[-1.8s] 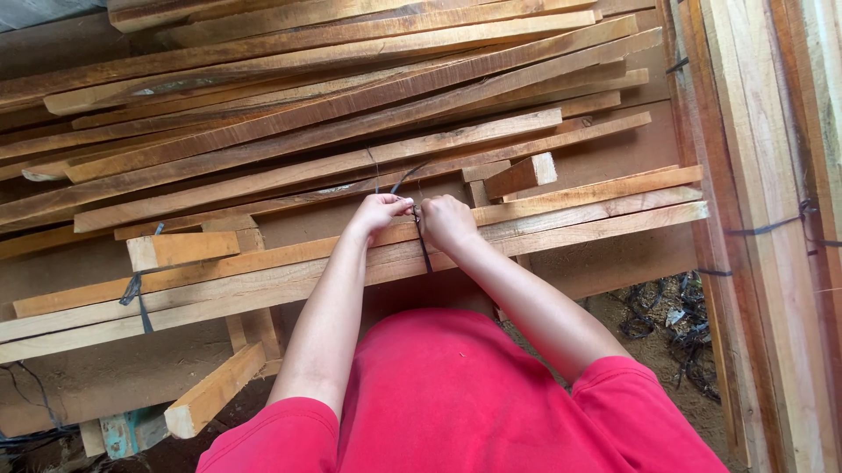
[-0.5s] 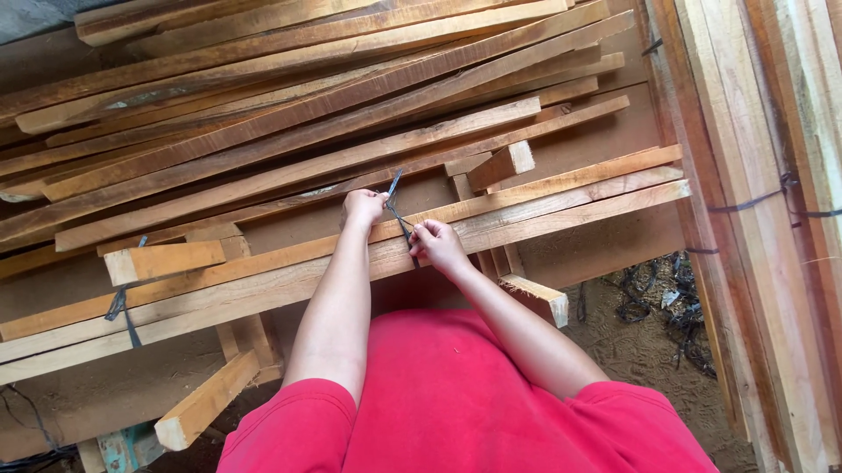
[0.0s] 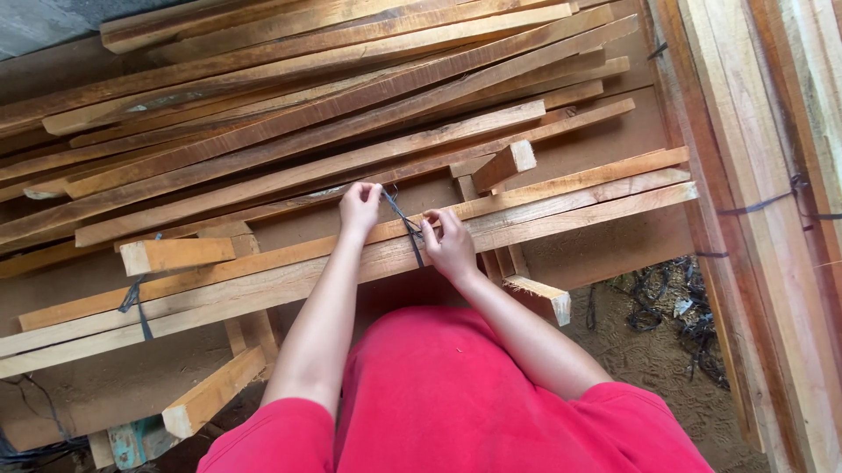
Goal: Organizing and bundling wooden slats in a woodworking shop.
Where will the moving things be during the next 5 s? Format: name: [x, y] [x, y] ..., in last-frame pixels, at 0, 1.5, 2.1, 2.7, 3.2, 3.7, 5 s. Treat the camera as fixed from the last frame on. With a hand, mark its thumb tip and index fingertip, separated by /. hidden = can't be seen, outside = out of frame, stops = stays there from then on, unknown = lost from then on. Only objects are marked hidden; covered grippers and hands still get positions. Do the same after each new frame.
bundle of wooden slats tied with black twine: [345, 260] [314, 263] [311, 263] [326, 288] [326, 302] [327, 302] [325, 309]
left hand: [381, 188]/[378, 191] [319, 250]/[314, 233] [322, 250]/[313, 236] [326, 307]/[302, 262] [320, 322]/[305, 285] [322, 322]/[306, 284] [263, 322]/[294, 312]
right hand: [423, 225]/[424, 216] [343, 263]/[347, 230] [334, 265]/[350, 240] [355, 302]/[352, 255] [353, 322]/[343, 277] [345, 329]/[344, 275] [352, 325]/[347, 277]

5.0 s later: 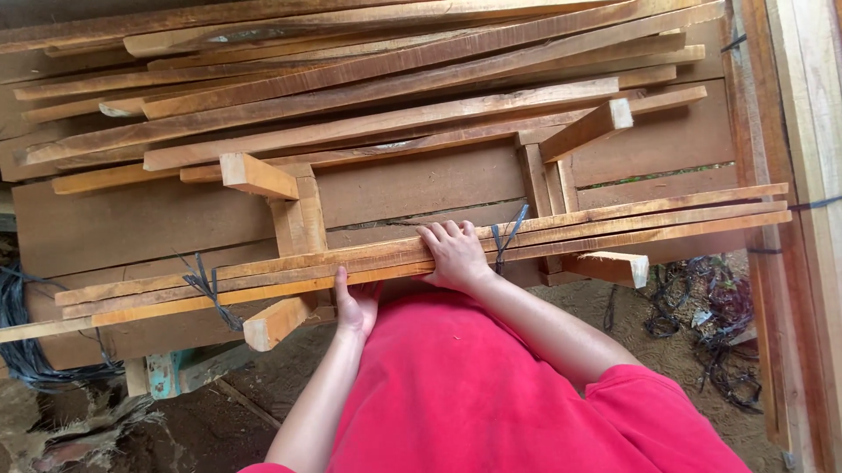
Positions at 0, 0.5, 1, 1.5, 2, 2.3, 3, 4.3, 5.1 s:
bundle of wooden slats tied with black twine: [395, 259] [390, 240] [392, 217] [392, 216] [394, 216] [398, 214] [395, 211] [399, 213] [392, 212]
left hand: [338, 261]/[357, 263] [320, 229]/[348, 253] [337, 203]/[347, 228] [326, 219]/[339, 224] [335, 223]/[346, 234] [339, 223]/[351, 233] [343, 212]/[352, 230] [340, 226]/[348, 230] [332, 222]/[342, 227]
right hand: [420, 278]/[421, 229] [410, 250]/[422, 210] [409, 215]/[425, 202] [429, 245]/[419, 179] [408, 190]/[441, 190] [410, 189]/[444, 190] [415, 226]/[425, 167] [412, 196]/[440, 189] [403, 194]/[431, 186]

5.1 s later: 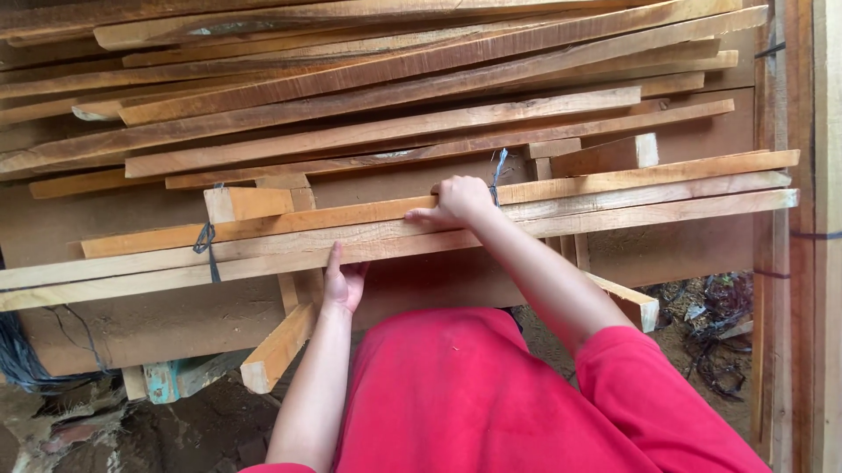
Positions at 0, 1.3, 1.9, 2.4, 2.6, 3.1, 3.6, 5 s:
bundle of wooden slats tied with black twine: [397, 229] [398, 230] [399, 228] [398, 227] [397, 225] [395, 226] [387, 223] [692, 339]
left hand: [334, 238]/[344, 238] [335, 239]/[344, 240] [295, 247]/[326, 241] [296, 242]/[318, 239] [298, 241]/[316, 239] [296, 241]/[316, 240] [280, 243]/[303, 238] [613, 313]/[618, 262]
right hand: [410, 217]/[438, 202] [420, 260]/[423, 199] [465, 210]/[488, 197] [462, 205]/[486, 196] [461, 203]/[487, 195] [462, 202]/[476, 203] [461, 203]/[474, 201] [813, 395]/[790, 387]

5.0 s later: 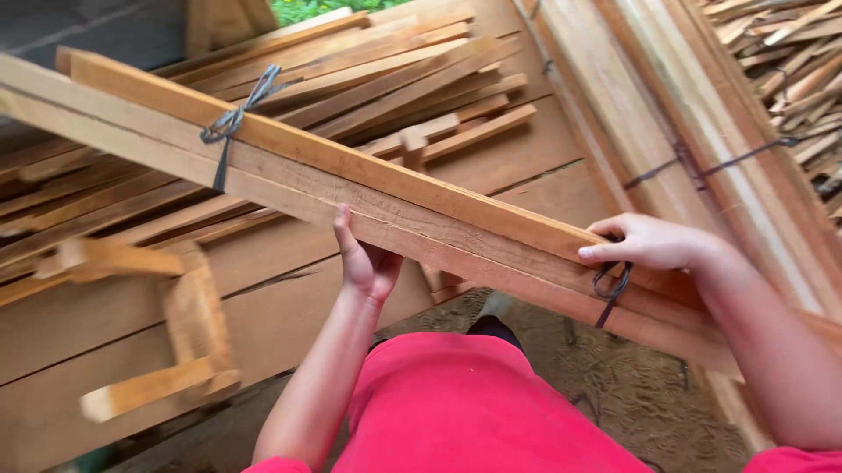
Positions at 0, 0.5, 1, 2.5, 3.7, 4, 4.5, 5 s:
bundle of wooden slats tied with black twine: [454, 234] [561, 198] [573, 159] [559, 115] [564, 128] [566, 125] [598, 121] [595, 107]
left hand: [339, 210]/[377, 192] [514, 118]/[511, 143] [563, 48]/[540, 89] [555, 41]/[528, 48] [559, 60]/[529, 49] [564, 62]/[526, 40] [490, 43]/[479, 33] [311, 99]/[305, 87]
right hand: [586, 256]/[588, 264] [695, 232]/[680, 239] [670, 197]/[660, 211] [581, 169]/[633, 126] [593, 154]/[616, 123] [590, 153]/[613, 120] [595, 129]/[620, 100] [426, 117]/[434, 84]

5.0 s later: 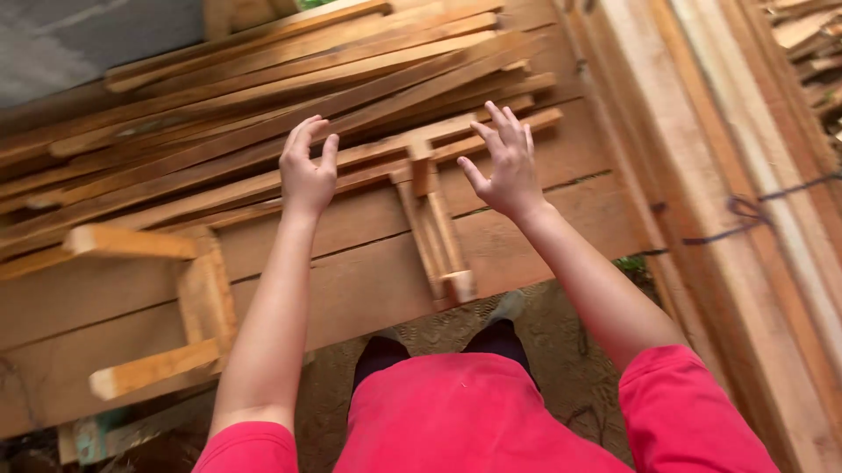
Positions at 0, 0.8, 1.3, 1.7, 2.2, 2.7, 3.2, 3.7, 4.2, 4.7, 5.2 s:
long orange-brown wooden slat: [289, 127] [289, 127] [289, 127] [289, 127] [289, 127] [289, 127] [302, 148] [308, 158] [306, 163] [307, 171] [260, 170]
left hand: [334, 137]/[328, 123] [147, 205]/[143, 208] [149, 211]/[148, 214] [137, 207]/[139, 212] [136, 206]/[137, 214] [165, 220]/[161, 220] [255, 199]/[227, 156] [253, 207]/[241, 170] [260, 194]/[246, 176] [253, 193]/[248, 187] [204, 205]/[188, 193]
right hand: [459, 161]/[472, 125] [360, 139]/[369, 130] [350, 133]/[366, 121] [347, 135]/[364, 125] [345, 138]/[358, 127] [367, 137]/[379, 124] [334, 171]/[328, 120] [338, 181]/[332, 138] [333, 166]/[338, 144] [336, 164]/[343, 150] [305, 166]/[311, 149]

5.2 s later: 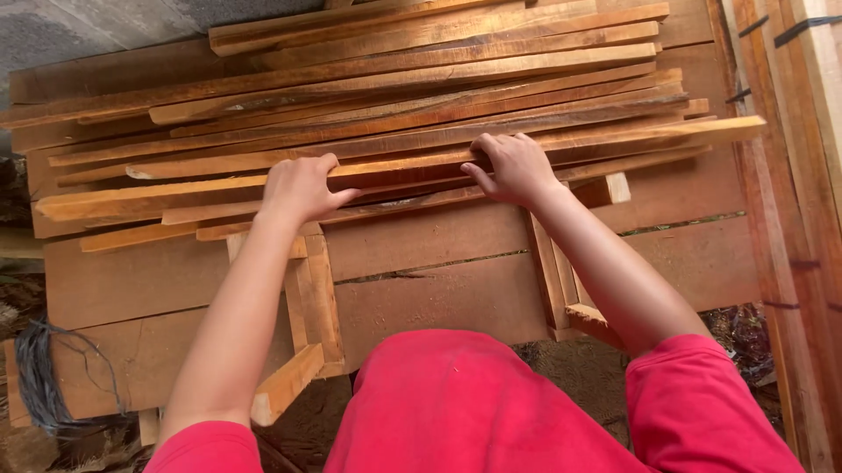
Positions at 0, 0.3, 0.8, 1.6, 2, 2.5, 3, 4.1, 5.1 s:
long orange-brown wooden slat: [408, 162] [414, 217] [416, 242] [420, 250] [423, 254] [424, 290] [432, 325] [432, 333] [424, 330]
left hand: [352, 196]/[329, 178] [353, 251]/[329, 244] [354, 264]/[352, 249] [385, 248]/[373, 244] [383, 265]/[372, 252] [387, 304]/[374, 289] [391, 341]/[380, 322] [399, 341]/[387, 329] [387, 346]/[381, 326]
right hand: [469, 166]/[477, 148] [475, 213]/[484, 193] [465, 246]/[469, 225] [453, 232]/[470, 235] [460, 248]/[475, 240] [462, 287]/[477, 275] [469, 321]/[482, 307] [465, 342]/[478, 325] [465, 336]/[466, 315]

